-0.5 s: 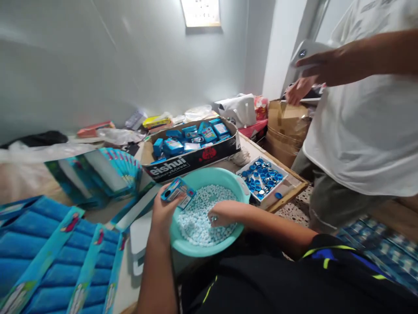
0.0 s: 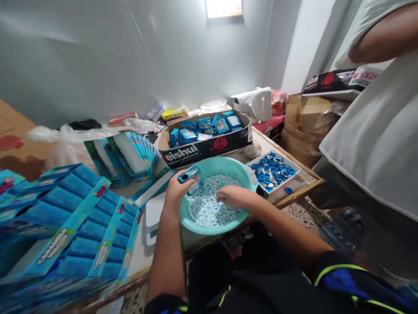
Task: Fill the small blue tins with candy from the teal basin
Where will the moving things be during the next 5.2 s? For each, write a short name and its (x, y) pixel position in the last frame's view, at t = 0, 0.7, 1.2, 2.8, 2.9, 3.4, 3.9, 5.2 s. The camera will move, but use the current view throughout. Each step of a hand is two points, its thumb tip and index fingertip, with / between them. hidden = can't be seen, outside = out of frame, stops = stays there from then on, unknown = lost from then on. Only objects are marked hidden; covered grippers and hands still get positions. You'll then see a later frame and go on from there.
small blue tin: (192, 181) (190, 181) (195, 182) (200, 180) (202, 183) (205, 189) (203, 192) (194, 184)
handful of white and blue candy: hidden hidden hidden (212, 172) (212, 167) (207, 173) (202, 179) hidden
left hand: (197, 178)/(191, 172) (197, 175)/(191, 169) (201, 179)/(193, 173) (205, 184)/(200, 174) (207, 187)/(203, 177) (211, 193)/(211, 182) (210, 192)/(210, 183) (201, 186)/(200, 182)
right hand: (222, 200)/(218, 205) (219, 194)/(221, 186) (211, 225)/(218, 208) (210, 159)/(208, 164) (212, 155)/(210, 160) (204, 154)/(205, 164) (195, 159)/(197, 174) (196, 176)/(197, 180)

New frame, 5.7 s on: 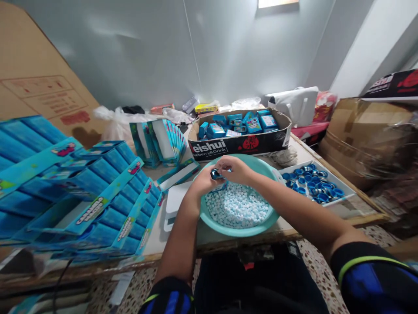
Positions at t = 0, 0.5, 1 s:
right hand: (219, 172)/(216, 170) (218, 177)/(209, 177) (221, 180)/(203, 172)

